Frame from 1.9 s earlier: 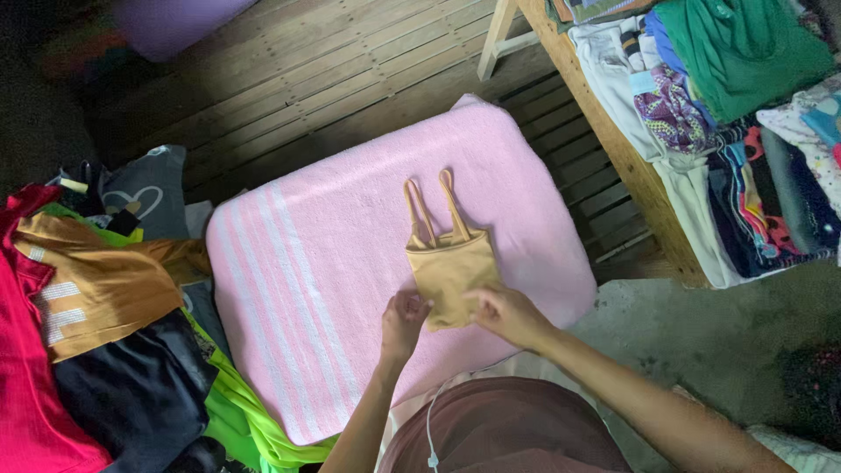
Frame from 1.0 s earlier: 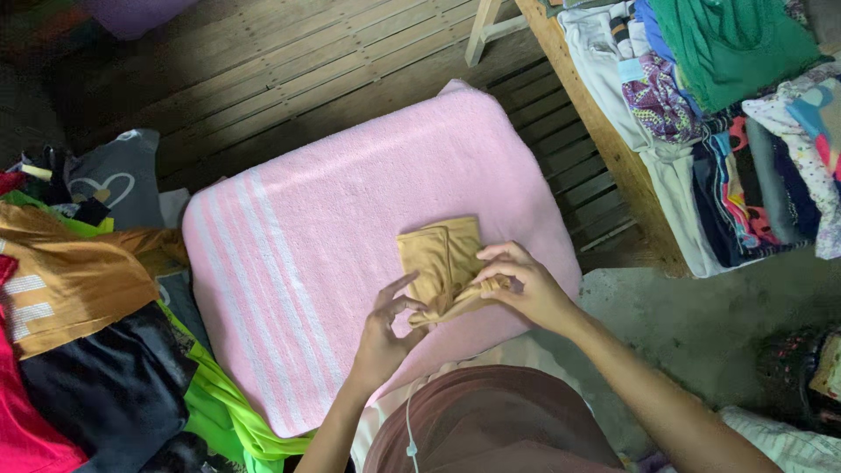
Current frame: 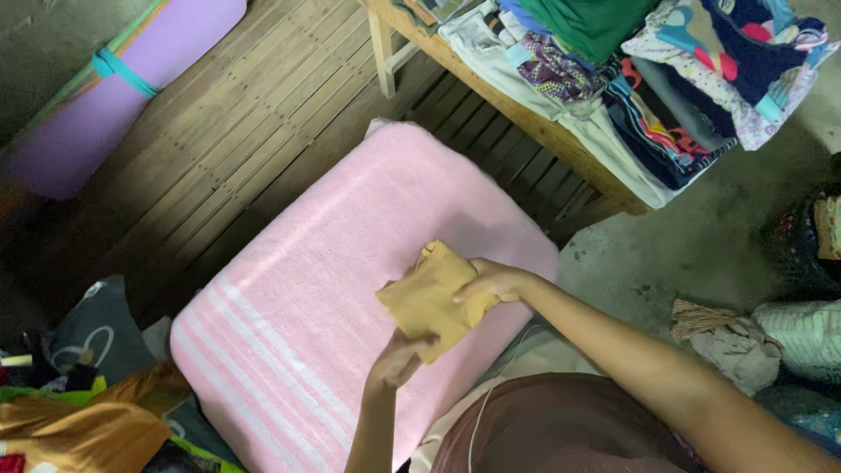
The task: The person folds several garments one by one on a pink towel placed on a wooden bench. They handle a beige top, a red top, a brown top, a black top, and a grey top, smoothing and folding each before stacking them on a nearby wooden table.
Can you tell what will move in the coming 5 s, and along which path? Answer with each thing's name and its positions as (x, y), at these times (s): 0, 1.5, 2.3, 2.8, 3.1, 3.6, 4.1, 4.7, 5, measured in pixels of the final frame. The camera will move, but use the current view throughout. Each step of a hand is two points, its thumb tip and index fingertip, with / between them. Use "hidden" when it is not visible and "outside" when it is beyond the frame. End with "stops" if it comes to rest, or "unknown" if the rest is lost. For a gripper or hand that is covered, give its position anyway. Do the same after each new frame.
beige camisole top: (434, 300) outside hidden hidden hidden hidden hidden hidden outside
red sleeveless top: (11, 464) (11, 464) (11, 464) (11, 464) outside (382, 342) (381, 344) (377, 362) (408, 334)
left hand: (433, 340)/(432, 312) outside (343, 339)/(333, 321) outside outside (475, 362)/(473, 341) (325, 340)/(317, 345) (291, 317)/(309, 326) (315, 306)/(315, 291)
right hand: (458, 301)/(444, 279) outside (358, 279)/(336, 274) (378, 365)/(339, 358) (367, 372)/(343, 361) (454, 224)/(448, 227) (431, 289)/(421, 273) (375, 238)/(365, 245) (408, 224)/(406, 222)

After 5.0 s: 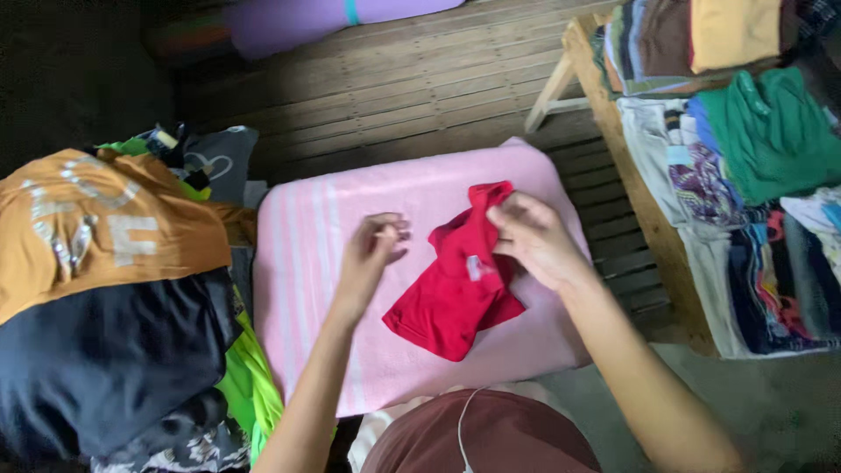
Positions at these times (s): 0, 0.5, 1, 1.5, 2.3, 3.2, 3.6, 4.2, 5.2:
red sleeveless top: (463, 279) (481, 259) (516, 257) (449, 249) (486, 239) (451, 267) (426, 258) (414, 274) (377, 259)
left hand: (388, 231)/(391, 223) (399, 236)/(410, 229) (539, 253)/(577, 266) (360, 203)/(389, 196) (428, 235)/(441, 221) (373, 234)/(408, 244) (321, 275)/(311, 247) (373, 284)/(381, 275) (185, 232)/(252, 194)
right hand: (498, 214)/(498, 212) (571, 191)/(566, 191) (458, 267)/(447, 244) (472, 247)/(458, 227) (504, 229)/(523, 191) (475, 228)/(477, 225) (535, 336)/(536, 330) (408, 270)/(396, 268) (530, 223)/(516, 209)

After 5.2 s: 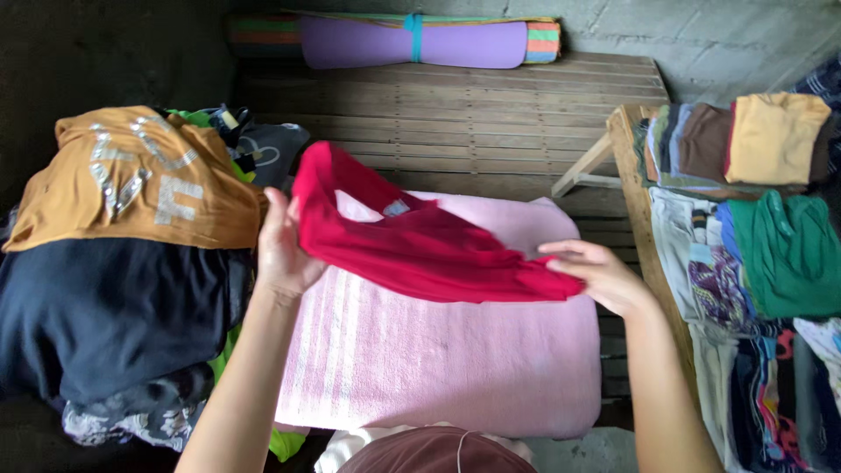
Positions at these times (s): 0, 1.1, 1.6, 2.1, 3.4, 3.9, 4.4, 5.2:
red sleeveless top: (420, 247) (393, 274) (408, 264) (407, 266) (431, 312) (496, 300) (579, 265) (508, 192)
left hand: (262, 183)/(322, 166) (371, 297)/(359, 284) (391, 285)/(389, 285) (366, 294)/(367, 268) (428, 332)/(415, 249) (486, 249)/(456, 180) (473, 312)/(483, 251) (339, 117)/(319, 102)
right hand: (558, 260)/(547, 245) (493, 315)/(506, 316) (503, 331)/(496, 310) (538, 309)/(534, 300) (452, 296)/(451, 286) (511, 241)/(519, 225) (624, 185)/(640, 175) (757, 192)/(780, 160)

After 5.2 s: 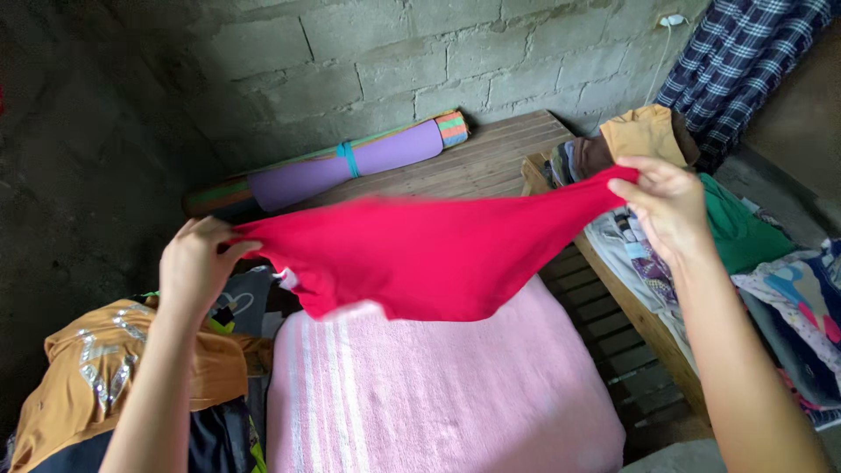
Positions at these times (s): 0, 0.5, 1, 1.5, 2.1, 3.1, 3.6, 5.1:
red sleeveless top: (420, 256) (402, 282) (413, 251) (430, 353) (425, 341) (434, 355) (443, 358) (440, 366)
left hand: (259, 243)/(238, 237) (163, 297)/(156, 261) (194, 283)/(187, 264) (311, 457)/(317, 445) (322, 387)/(320, 403) (345, 404)/(312, 380) (413, 379)/(400, 364) (326, 374)/(307, 371)
right hand: (606, 191)/(610, 163) (626, 207)/(630, 191) (578, 193)/(579, 187) (564, 362)/(559, 360) (524, 325)/(533, 332) (544, 358)/(554, 340) (527, 343)/(529, 330) (516, 284)/(512, 282)

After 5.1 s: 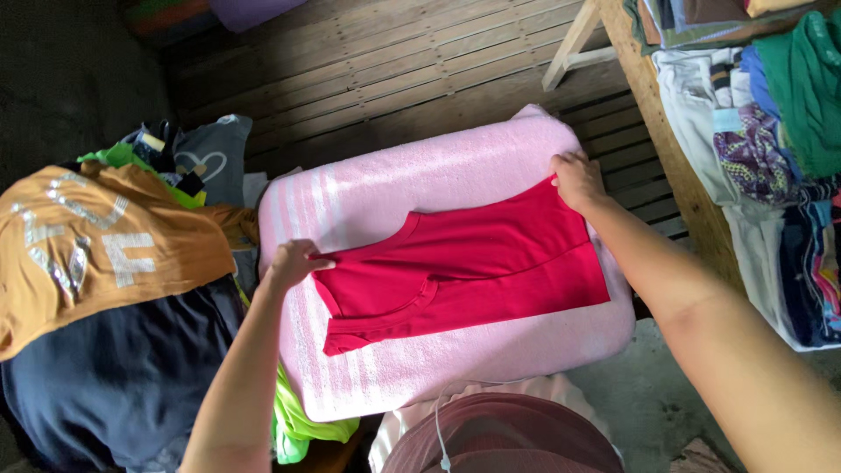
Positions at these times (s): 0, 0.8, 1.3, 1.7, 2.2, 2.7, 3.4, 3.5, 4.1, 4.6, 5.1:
red sleeveless top: (460, 265) (487, 259) (460, 275) (461, 284) (415, 302) (415, 299) (354, 315) (351, 312) (346, 305) (346, 298) (472, 278)
left hand: (335, 268)/(315, 263) (447, 210)/(437, 198) (432, 289)/(433, 271) (333, 262)/(341, 265) (323, 290)/(326, 280) (328, 302)/(331, 288) (316, 318)/(317, 293) (312, 318)/(303, 288) (373, 339)/(354, 278) (317, 310)/(307, 299) (389, 268)/(443, 249)
right hand: (558, 178)/(554, 175) (586, 182)/(591, 178) (577, 247)/(598, 237) (570, 261)/(581, 248) (477, 282)/(491, 247) (481, 284)/(505, 261) (383, 320)/(395, 292) (383, 306)/(401, 287) (367, 322)/(353, 288) (362, 302)/(395, 276) (504, 323)/(448, 310)

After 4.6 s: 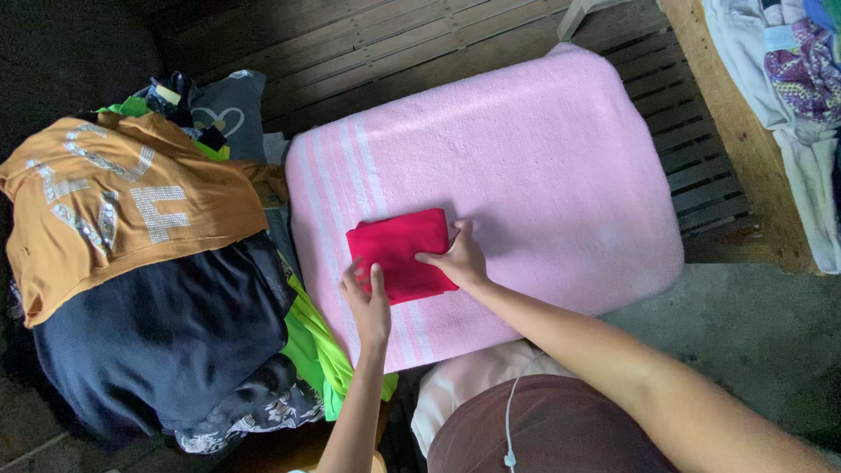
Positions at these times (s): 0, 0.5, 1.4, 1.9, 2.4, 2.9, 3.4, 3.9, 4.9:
red sleeveless top: (401, 255) (555, 216) outside outside outside outside outside outside outside
left hand: (376, 268)/(359, 259) (463, 212)/(514, 189) outside outside outside outside outside outside outside
right hand: (417, 258)/(445, 229) (597, 259)/(540, 248) outside outside outside outside outside outside outside

